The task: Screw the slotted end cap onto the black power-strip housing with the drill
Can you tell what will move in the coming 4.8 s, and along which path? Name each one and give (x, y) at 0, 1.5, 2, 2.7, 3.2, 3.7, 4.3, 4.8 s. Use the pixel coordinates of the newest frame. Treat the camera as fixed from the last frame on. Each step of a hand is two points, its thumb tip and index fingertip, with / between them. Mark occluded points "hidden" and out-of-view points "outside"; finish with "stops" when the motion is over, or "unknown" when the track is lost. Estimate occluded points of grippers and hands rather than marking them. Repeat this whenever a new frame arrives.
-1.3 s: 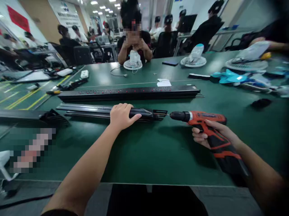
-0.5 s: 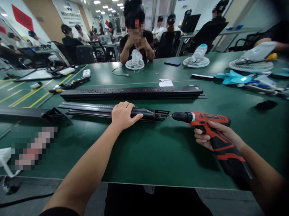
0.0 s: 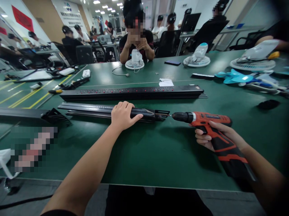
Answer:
right hand: (209, 122)/(196, 122) (212, 126)/(201, 126) (212, 127)/(198, 129) (211, 126)/(200, 126) (212, 127)/(200, 126) (214, 127)/(203, 131) (214, 127)/(202, 132) (220, 124)/(202, 132)

